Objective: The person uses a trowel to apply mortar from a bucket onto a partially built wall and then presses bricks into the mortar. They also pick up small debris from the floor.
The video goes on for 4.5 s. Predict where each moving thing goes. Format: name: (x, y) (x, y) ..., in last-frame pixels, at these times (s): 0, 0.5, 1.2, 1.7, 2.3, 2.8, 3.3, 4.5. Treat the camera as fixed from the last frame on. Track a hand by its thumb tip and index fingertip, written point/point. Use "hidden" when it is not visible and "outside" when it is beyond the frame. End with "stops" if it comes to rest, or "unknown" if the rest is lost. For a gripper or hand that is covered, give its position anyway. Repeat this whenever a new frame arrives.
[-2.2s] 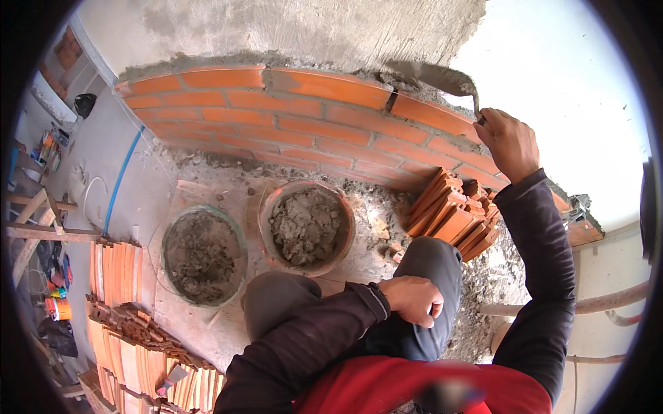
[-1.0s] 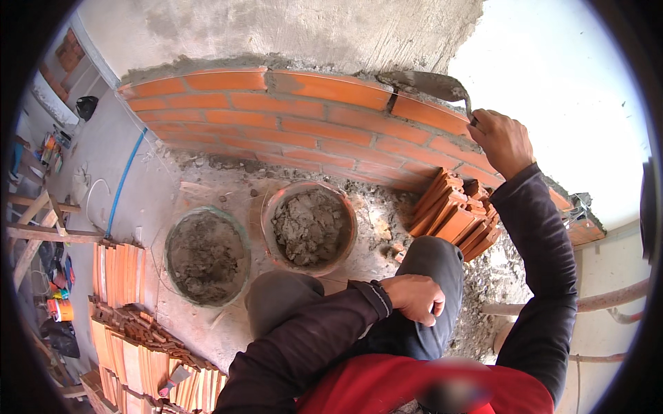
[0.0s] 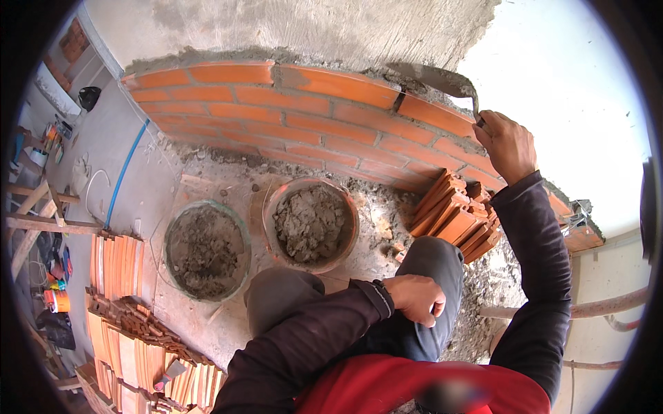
mason's trowel with wooden handle: (452, 83) (448, 84) (471, 87) (470, 118) (450, 102) (466, 111) (478, 94) (488, 110)
right hand: (477, 127)/(485, 127) (477, 123)/(484, 121) (508, 123)/(514, 123) (505, 135)/(512, 138) (488, 114)/(497, 116) (501, 120)/(507, 126) (510, 132)/(515, 125) (514, 148)/(520, 142)

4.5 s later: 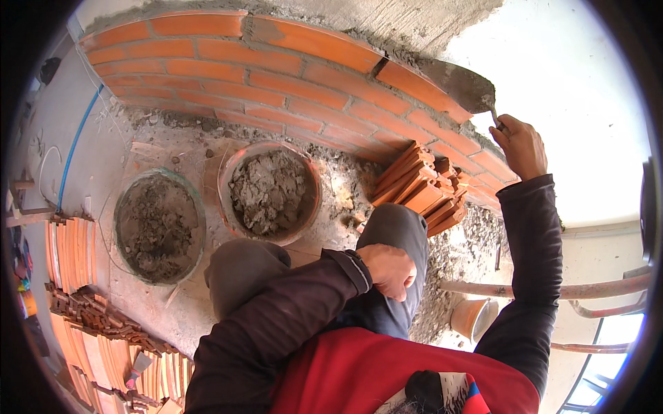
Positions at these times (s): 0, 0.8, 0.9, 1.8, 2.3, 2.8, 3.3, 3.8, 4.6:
mason's trowel with wooden handle: (470, 90) (485, 91) (479, 89) (328, 195) (435, 133) (488, 104) (498, 99) (354, 176) (317, 180)
left hand: (396, 295)/(402, 283) (394, 296)/(401, 285) (397, 295)/(402, 284) (406, 321)/(410, 311) (398, 306)/(404, 297) (397, 302)/(400, 290) (399, 299)/(402, 288) (398, 311)/(401, 303) (395, 311)/(396, 302)
right hand: (493, 130)/(499, 126) (506, 130)/(512, 126) (502, 126)/(507, 121) (358, 200)/(368, 199) (465, 171)/(465, 168) (505, 138)/(508, 137) (511, 137)/(512, 137) (398, 186)/(402, 175) (367, 166)/(357, 164)

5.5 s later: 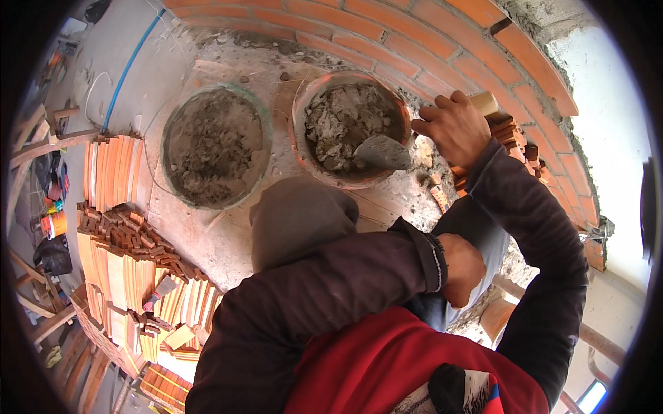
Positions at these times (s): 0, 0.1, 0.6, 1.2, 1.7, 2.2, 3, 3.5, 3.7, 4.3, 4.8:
mason's trowel with wooden handle: (387, 153) (386, 154) (405, 144) (544, 88) (551, 54) (557, 62) (539, 82) (518, 81) (522, 95) (512, 89) (504, 79)
right hand: (432, 133)/(425, 130) (429, 131)/(420, 127) (446, 146)/(439, 133) (573, 132)/(574, 123) (584, 103)/(587, 106) (587, 106)/(591, 121) (545, 128)/(544, 131) (526, 127)/(527, 130) (522, 140)/(525, 140) (507, 131)/(512, 129) (493, 118)/(497, 121)

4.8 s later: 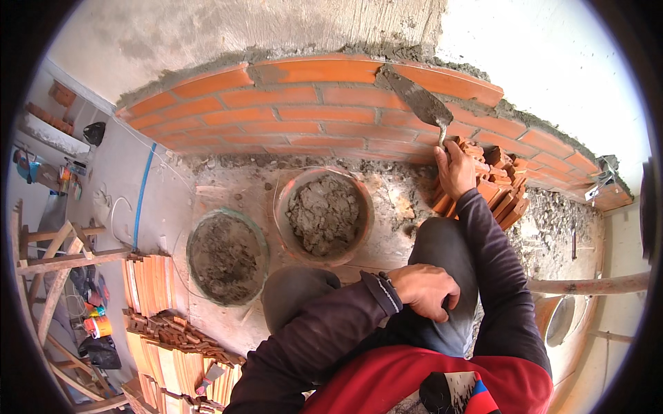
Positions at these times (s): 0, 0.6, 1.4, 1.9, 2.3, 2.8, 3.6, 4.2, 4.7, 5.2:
mason's trowel with wooden handle: (430, 108) (428, 104) (423, 107) (393, 146) (354, 202) (369, 191) (454, 112) (441, 99) (437, 95) (431, 103)
right hand: (437, 149)/(443, 149) (436, 146)/(441, 150) (441, 148)/(445, 146) (425, 167)/(429, 158) (382, 156)/(365, 154) (393, 145)/(375, 141) (471, 151)/(479, 143) (462, 140)/(471, 133) (461, 144)/(471, 138) (451, 150)/(461, 144)

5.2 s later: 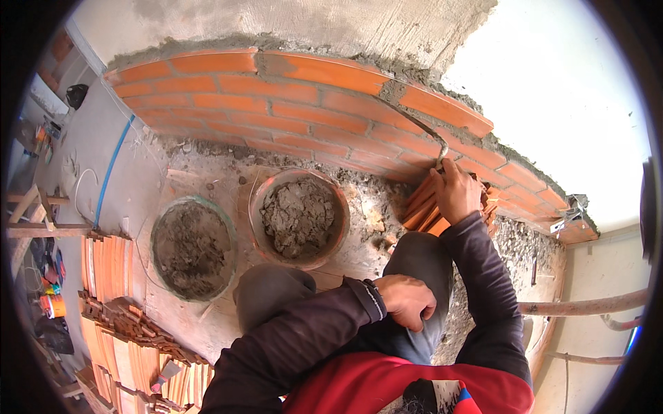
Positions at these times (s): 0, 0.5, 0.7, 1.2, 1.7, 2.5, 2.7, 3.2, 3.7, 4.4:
mason's trowel with wooden handle: (423, 125) (437, 128) (423, 119) (403, 144) (383, 214) (448, 79) (455, 74) (467, 85) (461, 81) (508, 105)
right hand: (435, 172)/(444, 168) (434, 174)/(443, 173) (428, 167)/(437, 165) (418, 190)/(427, 190) (409, 218)/(419, 218) (486, 98)/(497, 106) (492, 95)/(501, 104) (501, 107)/(513, 117) (492, 103)/(504, 113) (534, 131)/(541, 138)

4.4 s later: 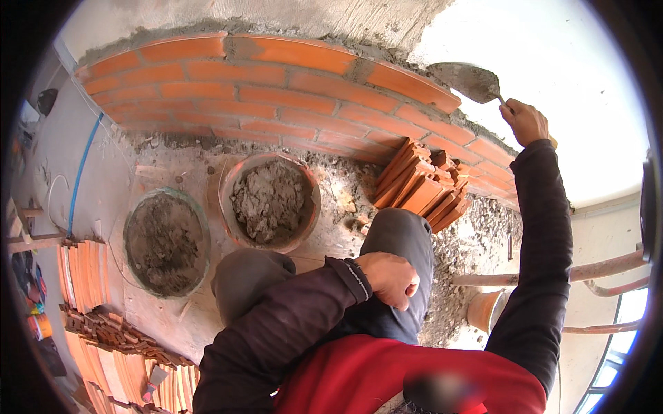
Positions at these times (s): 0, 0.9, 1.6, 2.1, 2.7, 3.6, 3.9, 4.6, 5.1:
mason's trowel with wooden handle: (476, 83) (337, 203) (395, 129) (367, 124) (364, 132) (358, 169) (361, 167) (363, 167) (392, 152)
left hand: (398, 305)/(405, 294) (398, 339)/(409, 322) (415, 363)/(413, 351) (430, 322)/(431, 317) (453, 296)/(452, 294) (391, 102)/(369, 80) (397, 104)/(378, 76) (387, 102)/(385, 73) (370, 185)/(376, 163)
right hand: (502, 107)/(509, 113) (361, 203)/(373, 204) (411, 169)/(409, 173) (379, 162)/(384, 159) (371, 168)/(373, 170) (361, 210)/(363, 210) (364, 207)/(367, 206) (360, 210)/(364, 209) (384, 188)/(379, 193)

